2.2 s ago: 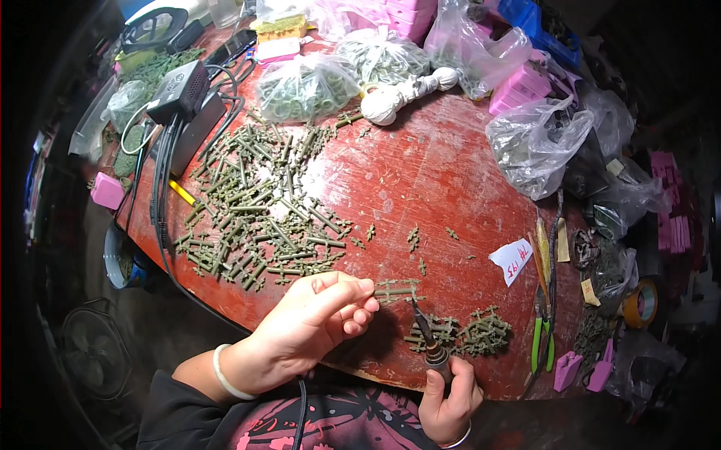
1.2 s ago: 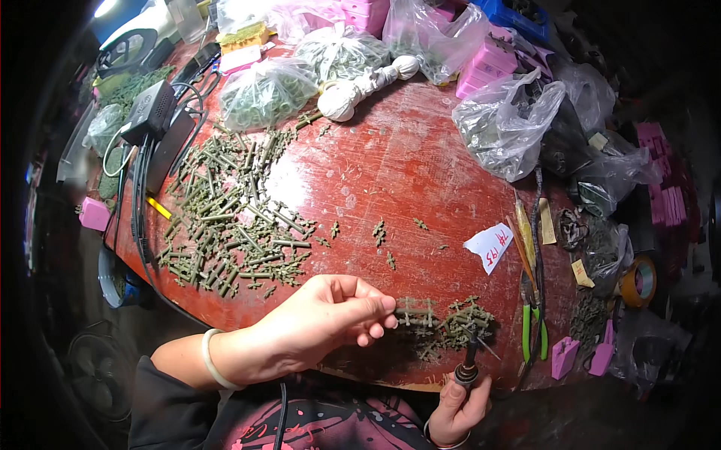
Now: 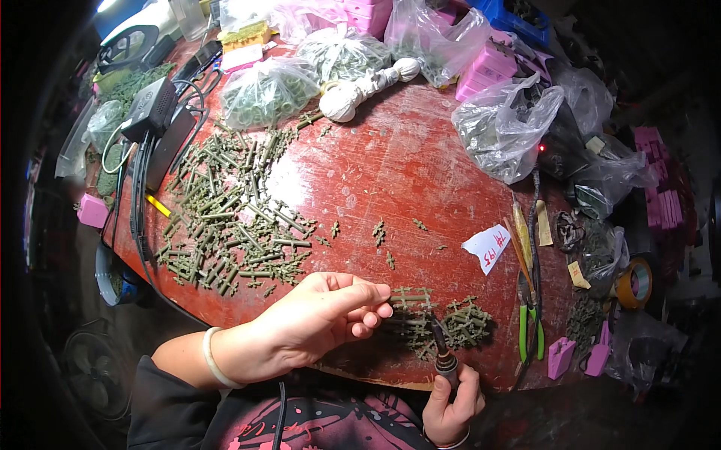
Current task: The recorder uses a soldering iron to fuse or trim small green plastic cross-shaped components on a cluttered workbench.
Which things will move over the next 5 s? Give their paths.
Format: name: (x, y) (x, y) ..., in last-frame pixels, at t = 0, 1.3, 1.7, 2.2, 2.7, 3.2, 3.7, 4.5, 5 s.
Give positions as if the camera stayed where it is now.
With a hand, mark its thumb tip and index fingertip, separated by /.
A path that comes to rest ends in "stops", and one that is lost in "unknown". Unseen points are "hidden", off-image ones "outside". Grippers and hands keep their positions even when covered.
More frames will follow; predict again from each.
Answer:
soldering iron: (445, 360) (450, 361) (460, 365) (475, 364) (444, 364) (436, 363) (426, 364) (358, 253) (364, 285)
green plastic stem with crosses: (410, 298) (410, 301) (413, 321) (399, 327) (399, 327) (399, 327) (399, 327) hidden hidden
left hand: (380, 288)/(385, 295) (380, 291)/(384, 300) (393, 324)/(383, 326) (269, 249)/(267, 238) (277, 239)/(282, 215) (296, 256)/(293, 247) (309, 266)/(306, 257) (261, 333)/(251, 326) (259, 331)/(251, 323)
right hand: (426, 375)/(447, 366) (431, 375)/(451, 368) (437, 377)/(451, 369) (458, 373)/(459, 368) (428, 376)/(443, 358) (422, 376)/(439, 358) (413, 376)/(431, 357) (362, 286)/(364, 273) (367, 315)/(368, 297)

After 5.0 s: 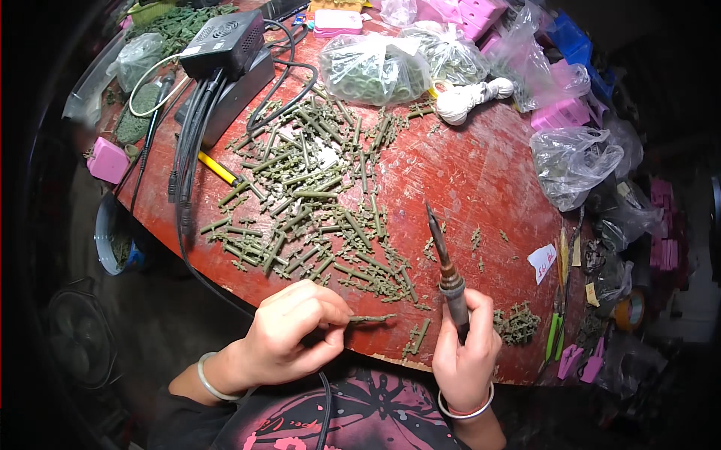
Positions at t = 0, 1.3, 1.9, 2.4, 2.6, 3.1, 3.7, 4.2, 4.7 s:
soldering iron: (452, 283) (436, 352) (435, 359) (422, 355) (421, 354) (454, 330) (415, 309) (416, 321) (409, 316)
right hand: (449, 311)/(456, 296) (428, 363)/(446, 361) (420, 371)/(442, 365) (412, 368)/(435, 362) (413, 367)/(435, 362) (426, 343)/(452, 336) (405, 334)/(424, 321) (402, 341)/(420, 327) (397, 331)/(418, 323)

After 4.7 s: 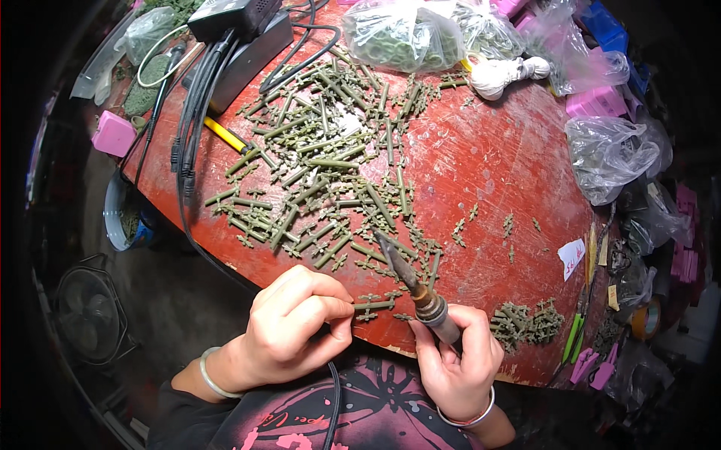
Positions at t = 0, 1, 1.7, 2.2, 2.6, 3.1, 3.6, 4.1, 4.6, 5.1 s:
soldering iron: (429, 306) (470, 311) (463, 357) (455, 358) (454, 360) (450, 358) (450, 358) (454, 359) (451, 359) (464, 360)
green plastic stem with crosses: (372, 307) (371, 309) (385, 322) stops
right hand: (415, 322)/(438, 314) (444, 321)/(467, 316) (445, 371)/(470, 358) (442, 372)/(467, 365) (440, 373)/(467, 366) (441, 370)/(466, 365) (442, 370)/(466, 364) (445, 370)/(467, 365) (441, 372)/(465, 366) (450, 372)/(471, 365)

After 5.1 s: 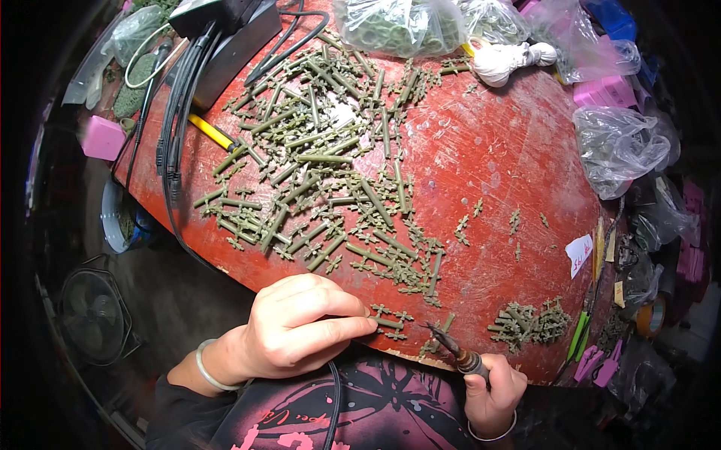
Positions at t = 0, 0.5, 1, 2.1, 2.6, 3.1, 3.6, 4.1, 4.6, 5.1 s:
soldering iron: (466, 360) (479, 357) (489, 365) (532, 376) (538, 373) (481, 350) (476, 321) (470, 323) (419, 297) (454, 315)
green plastic stem with crosses: (388, 323) (392, 320) (411, 323) (517, 322) (517, 322) (517, 322) (517, 322) hidden hidden hidden
green plastic stem with crosses: hidden hidden hidden hidden hidden (376, 274) (374, 282) (371, 294) (352, 285) (361, 315)
small green plastic cross piece: (403, 316) (409, 311) (426, 314) hidden hidden hidden hidden hidden hidden hidden
left hand: (352, 328)/(372, 321) (350, 322)/(365, 317) (365, 325)/(381, 323) (464, 319)/(485, 309) (359, 258)/(379, 237) (345, 284)/(363, 267) (339, 281)/(351, 272) (332, 290)/(340, 286) (316, 297)/(328, 286) (325, 320)/(337, 318)
right hand: (452, 373)/(474, 364) (466, 369)/(479, 361) (477, 376)/(484, 362) (523, 382)/(507, 369) (534, 379)/(512, 373) (454, 362)/(477, 354) (437, 342)/(475, 333) (435, 342)/(471, 334) (405, 321)/(429, 307) (426, 335)/(453, 329)

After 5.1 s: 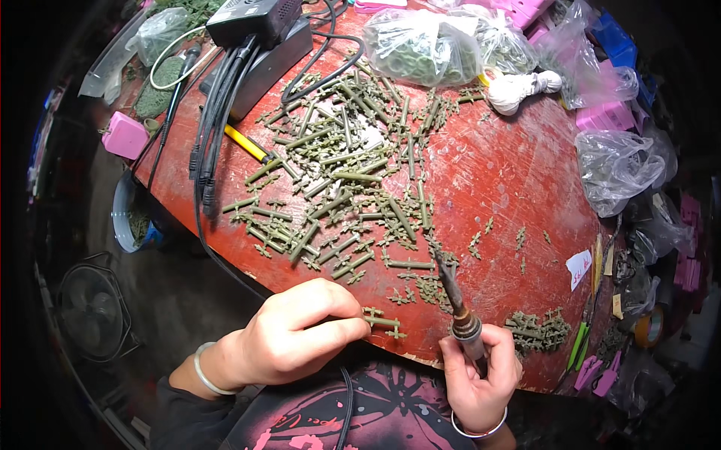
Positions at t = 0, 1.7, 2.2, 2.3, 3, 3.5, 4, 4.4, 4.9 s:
soldering iron: (465, 324) hidden (450, 350) (452, 350) (476, 327) (434, 287) (433, 274) (481, 315) (497, 330)
green plastic stem with crosses: (382, 322) hidden (386, 310) (386, 311) (386, 316) (382, 325) (381, 326) (403, 323) (410, 334)
small green plastic cross piece: (399, 300) (399, 300) (399, 300) (399, 300) (400, 310) (398, 320) (397, 321) (415, 312) (431, 324)

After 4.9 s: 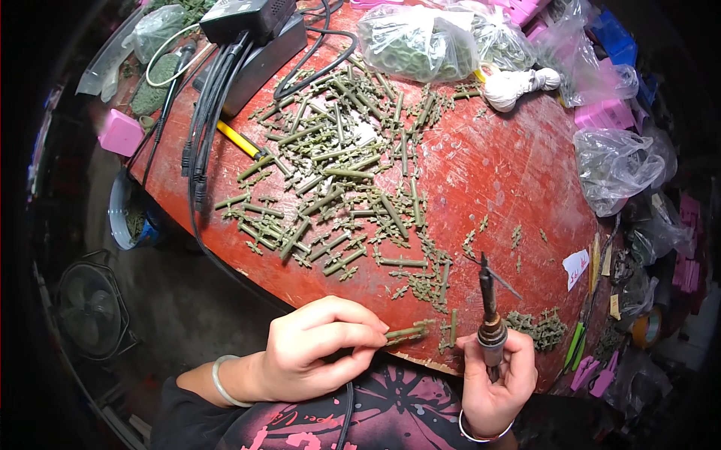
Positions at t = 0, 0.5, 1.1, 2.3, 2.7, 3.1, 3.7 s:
soldering iron: (491, 330) (486, 331) (467, 351) (463, 348) (460, 348) (453, 347) hidden
green plastic stem with crosses: (402, 333) (400, 323) (413, 312) (409, 310) (408, 307) stops
left hand: (369, 346)/(379, 340) (368, 339)/(381, 331) (377, 328)/(398, 314) (374, 321)/(390, 311) (380, 317)/(387, 308) stops
right hand: (463, 343)/(485, 337) (464, 346)/(481, 339) (460, 365)/(478, 355) (458, 363)/(482, 349) (457, 363)/(479, 350) (455, 363)/(475, 351) unknown

